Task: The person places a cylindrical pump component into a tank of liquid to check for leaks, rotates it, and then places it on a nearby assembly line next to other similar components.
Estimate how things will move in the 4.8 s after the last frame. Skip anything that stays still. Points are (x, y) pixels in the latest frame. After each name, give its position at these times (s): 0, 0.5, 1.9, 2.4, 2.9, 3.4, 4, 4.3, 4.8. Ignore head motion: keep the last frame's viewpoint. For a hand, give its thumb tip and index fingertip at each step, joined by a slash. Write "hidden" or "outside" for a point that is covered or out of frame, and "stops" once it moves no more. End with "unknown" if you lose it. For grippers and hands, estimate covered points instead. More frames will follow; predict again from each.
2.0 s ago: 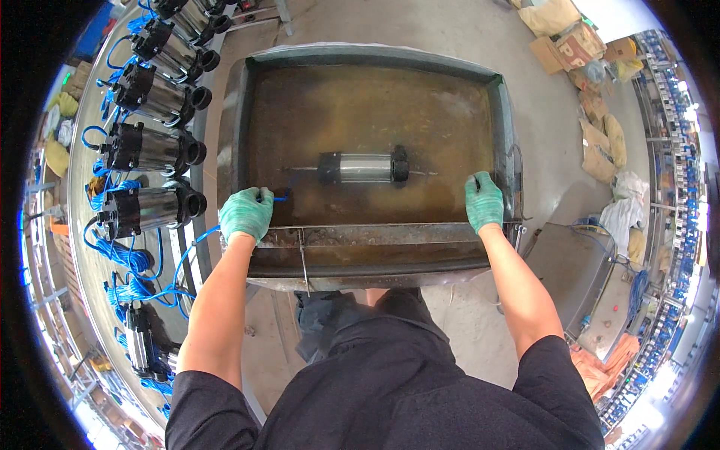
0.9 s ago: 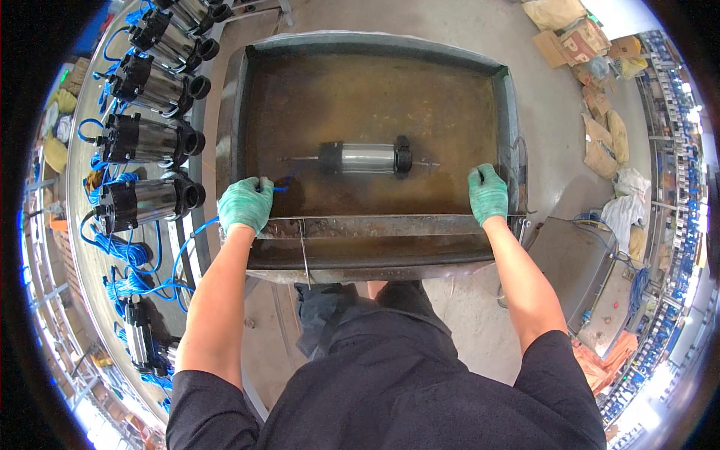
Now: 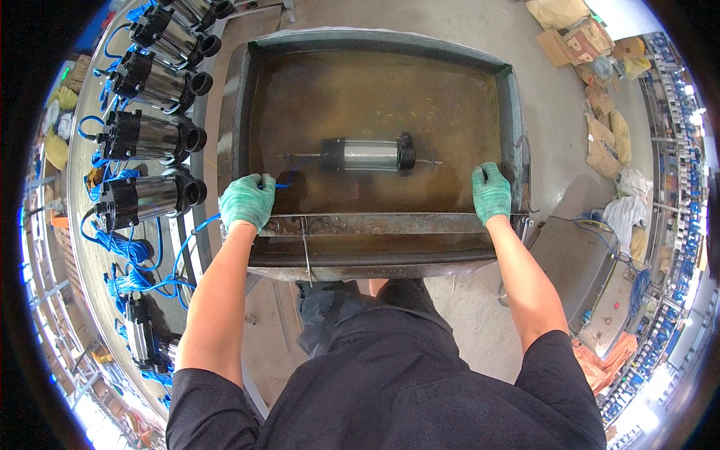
steel pump with blue cable: (368, 154) (368, 154) (368, 154) (368, 154) (365, 154) (365, 151) (366, 152) (366, 150) (384, 162)
left hand: (266, 174)/(261, 187) (266, 174)/(260, 186) (267, 174)/(262, 187) (272, 174)/(266, 188) (276, 176)/(273, 190) (282, 178)/(273, 190) (282, 182)/(271, 188) (279, 178)/(271, 188) (201, 186)/(206, 187)
right hand: (477, 167)/(481, 169) (477, 168)/(480, 169) (478, 167)/(482, 169) (469, 168)/(475, 168) (411, 152)/(421, 145) (410, 147)/(421, 140) (407, 149)/(422, 137) (406, 149)/(421, 135) (445, 152)/(446, 140)

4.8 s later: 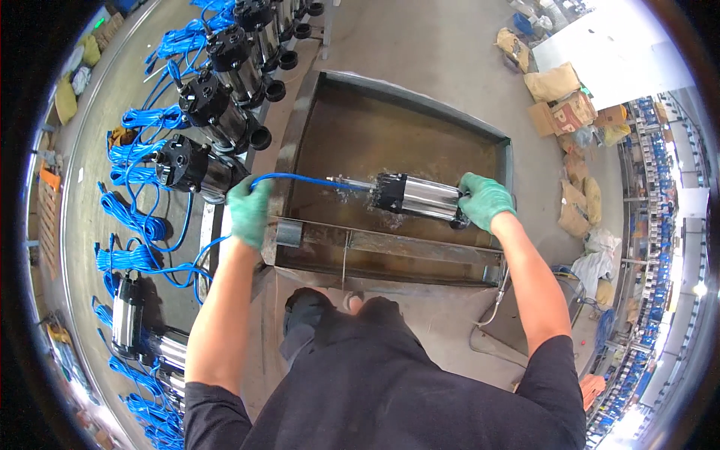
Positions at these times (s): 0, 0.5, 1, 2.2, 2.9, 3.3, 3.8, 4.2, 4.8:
steel pump with blue cable: (423, 198) (388, 262) (377, 264) (370, 265) (376, 269) stops
metal plug rod: (356, 183) (356, 183) (356, 183) (299, 248) (306, 256) (309, 252) (308, 256) (310, 256) (293, 238)
left hand: (267, 181)/(270, 184) (183, 269)/(184, 278) (258, 336)/(239, 319) (290, 237)/(290, 236) (297, 265)/(298, 246) (294, 241)/(296, 240) (291, 243)/(296, 241) (288, 248)/(292, 243) (290, 243)/(287, 238)
right hand: (466, 197)/(465, 189) (437, 255)/(436, 251) (419, 269)/(421, 257) (416, 265)/(419, 255) (418, 267)/(421, 256) (419, 263)/(422, 254) (425, 262)/(425, 255) (425, 262)/(426, 256) (422, 257)/(423, 248)

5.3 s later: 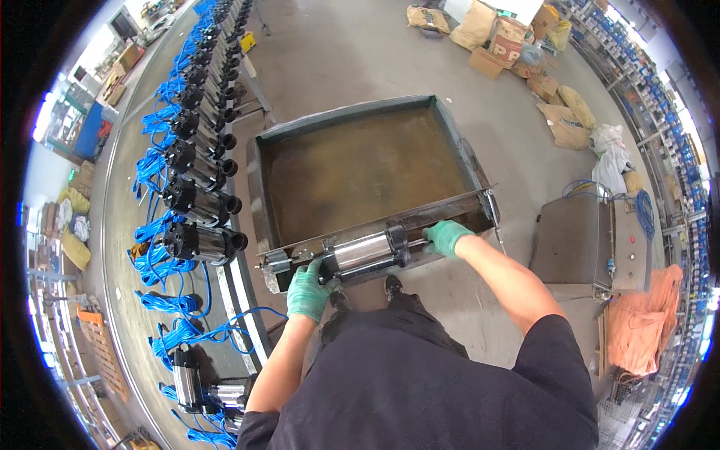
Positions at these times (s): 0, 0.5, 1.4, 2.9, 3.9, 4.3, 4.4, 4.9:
steel pump with blue cable: (361, 254) (369, 252) (372, 249) (404, 239) (422, 235) (367, 252) (350, 259) (416, 240)
metal air inlet tube: (417, 242) (427, 236) (430, 233) (488, 211) stops
left hand: (336, 283)/(319, 261) (338, 281)/(323, 264) (339, 279)/(326, 263) (332, 270)/(329, 282) (364, 264)/(360, 268) (262, 283)/(274, 291) (266, 280)/(277, 288) (338, 252)/(334, 254)
right hand: (425, 249)/(429, 239) (431, 230)/(427, 235) (434, 223)/(430, 235) (488, 224)/(494, 218) (440, 226)/(440, 221) (407, 231)/(412, 220) (385, 238)/(393, 222) (426, 232)/(425, 225)

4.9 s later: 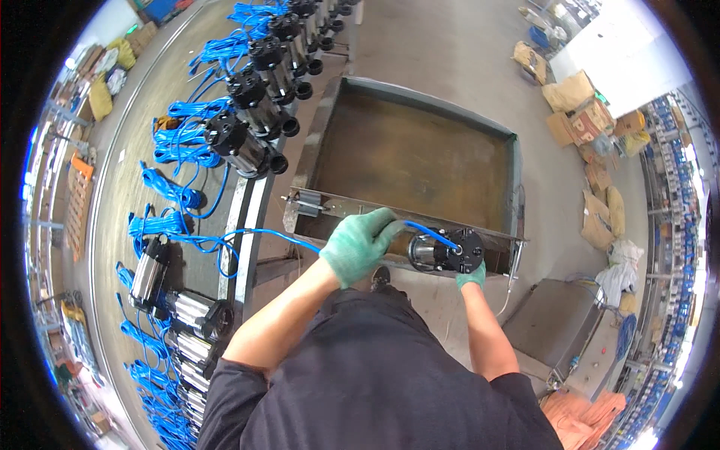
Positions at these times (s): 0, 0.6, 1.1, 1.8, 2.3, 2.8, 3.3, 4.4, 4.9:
steel pump with blue cable: (446, 251) (398, 233) (271, 231) (201, 235) stops
steel pump with blue cable: (242, 146) (242, 146) (242, 146) (242, 146) (242, 146) (241, 168) (396, 240) (378, 233) (373, 232)
left hand: (395, 228)/(385, 227) (249, 247)/(244, 245) (111, 230)/(107, 225) (121, 247)/(117, 242) (201, 158)/(203, 152) (259, 149)/(265, 152) (339, 195)/(344, 200) (357, 251)/(338, 230) (349, 245)/(327, 224)
right hand: (452, 248)/(454, 242) (445, 244)/(428, 224) (308, 235)/(313, 215) (211, 234)/(222, 222) (327, 234)/(328, 231) (404, 253)/(400, 250) (444, 267)/(439, 244) (498, 283)/(506, 285) (504, 262)/(503, 264)

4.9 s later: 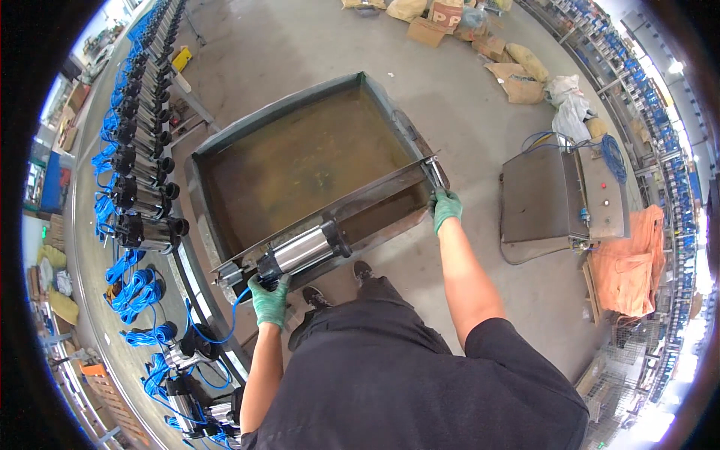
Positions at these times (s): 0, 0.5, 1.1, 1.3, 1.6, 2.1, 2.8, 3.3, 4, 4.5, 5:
metal air inlet tube: (435, 179) (360, 227) (354, 232) (354, 230) (359, 226) (355, 229) (354, 230) (364, 229) (361, 229) (362, 231) (356, 231)
right hand: (435, 185)/(436, 188) (378, 226)/(375, 226) (365, 224)/(364, 228) (364, 222)/(362, 226) (364, 226)/(361, 229) (363, 206)/(356, 221) (363, 220)/(361, 227) (373, 223)/(367, 216) (364, 215)/(372, 229) (365, 219)/(366, 220) (372, 236)/(369, 222)

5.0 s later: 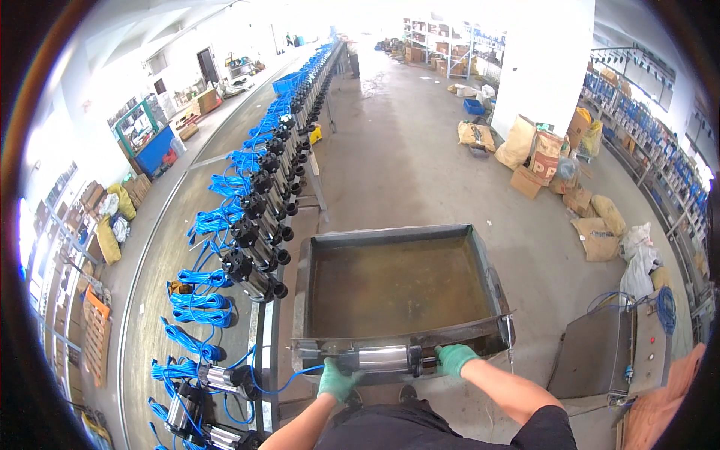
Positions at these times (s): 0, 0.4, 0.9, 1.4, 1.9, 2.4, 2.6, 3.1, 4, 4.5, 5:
metal plug rod: hidden hidden hidden hidden hidden hidden hidden hidden (298, 350) (332, 360) (335, 359)
air nozzle with hose: (511, 352) (511, 352) (511, 334) (478, 368) (461, 372) (460, 374) (466, 371) (510, 337) (491, 354) (491, 354) hidden
left hand: (363, 373)/(338, 359) (363, 370)/(341, 355) (349, 374)/(330, 357) (351, 373)/(331, 358) (354, 374)/(334, 357) (356, 374)/(337, 357) (354, 374)/(336, 357) (359, 372)/(336, 356) (305, 352)/(303, 348) (316, 356)/(321, 355) (328, 366)/(329, 355)
right hand: (439, 367)/(440, 355) (441, 367)/(444, 356) (496, 338)/(511, 334) (460, 344)/(458, 347) (453, 349)/(448, 353) (451, 349)/(447, 353) (458, 352)/(456, 350) (510, 319)/(512, 318) (407, 339)/(411, 337) (410, 338)/(414, 338) (418, 334)/(422, 334)

